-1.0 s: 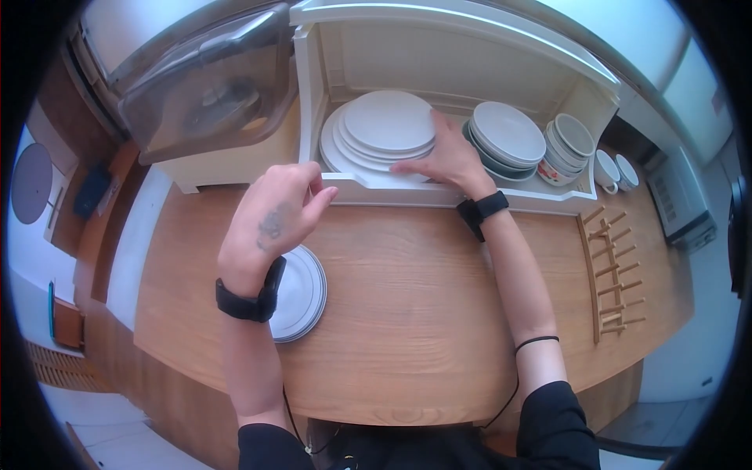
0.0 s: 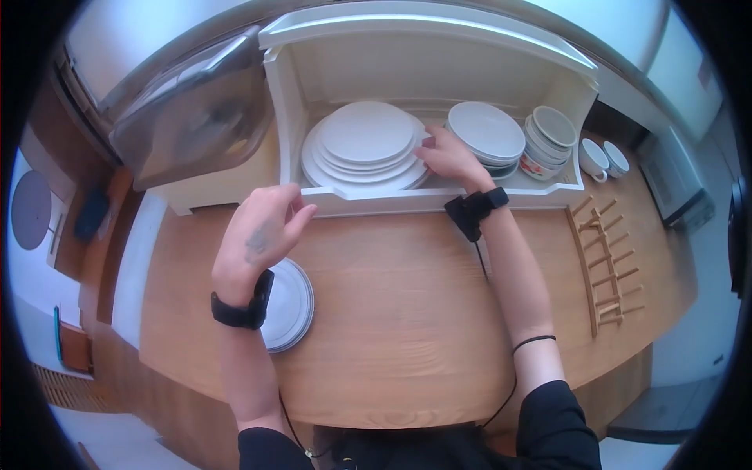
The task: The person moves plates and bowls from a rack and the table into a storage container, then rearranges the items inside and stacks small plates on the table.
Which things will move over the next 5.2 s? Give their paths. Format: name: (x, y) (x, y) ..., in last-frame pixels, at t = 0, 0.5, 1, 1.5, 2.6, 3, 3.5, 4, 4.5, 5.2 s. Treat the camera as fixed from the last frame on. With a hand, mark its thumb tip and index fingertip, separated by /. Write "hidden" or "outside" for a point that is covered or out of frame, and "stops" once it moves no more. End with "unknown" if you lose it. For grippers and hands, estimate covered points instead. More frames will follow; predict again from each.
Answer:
stack of small white plates: (282, 304) (282, 304) (282, 304) (282, 304) (271, 304) (293, 298) (385, 301) (397, 293) (397, 296) (386, 300)
left hand: (310, 207)/(292, 211) (311, 209)/(293, 213) (234, 329)/(224, 322) (242, 332)/(231, 325) (246, 318)/(233, 320) (264, 308)/(251, 306) (362, 281)/(340, 278) (350, 290)/(343, 290) (350, 290)/(344, 294) (342, 296)/(329, 302)
right hand: (411, 151)/(425, 129) (412, 145)/(419, 141) (401, 166)/(392, 142) (384, 165)/(395, 157) (403, 131)/(411, 125) (396, 124)/(414, 115) (405, 280)/(417, 262) (413, 268)/(421, 262) (415, 270)/(426, 261) (420, 274)/(439, 268)

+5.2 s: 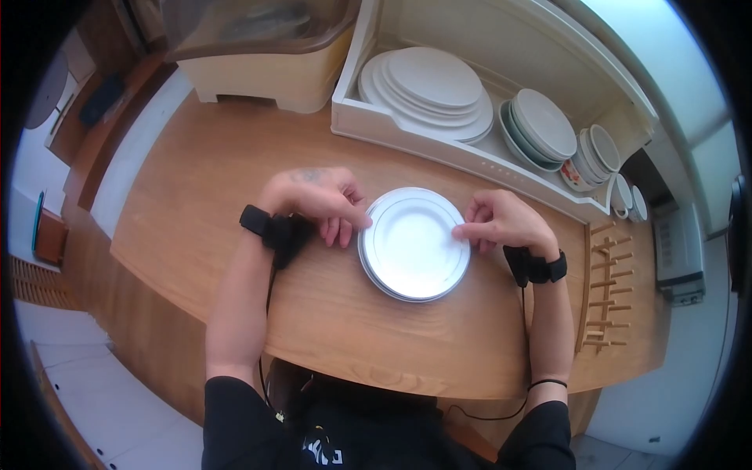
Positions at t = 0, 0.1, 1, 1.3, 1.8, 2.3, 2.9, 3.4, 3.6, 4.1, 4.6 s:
stack of small white plates: (414, 243) (413, 244) (421, 247) (423, 243) (422, 238) (454, 133) (443, 74) stops
left hand: (370, 224)/(351, 228) (369, 227)/(351, 231) (363, 264)/(369, 226) (371, 270)/(390, 218) (381, 277)/(394, 205) (408, 148)/(420, 99) (427, 67)/(404, 65) (444, 92)/(407, 54) (456, 105)/(430, 49) (439, 99)/(424, 49) (445, 106)/(431, 49)
right hand: (455, 227)/(473, 229) (451, 237)/(471, 234) (456, 242)/(468, 238) (456, 237)/(460, 229) (460, 240)/(454, 229) (502, 135)/(496, 124) (475, 75)/(478, 81) (473, 73)/(480, 84) (483, 78)/(479, 79) (463, 110)/(480, 76) (459, 111)/(479, 81)

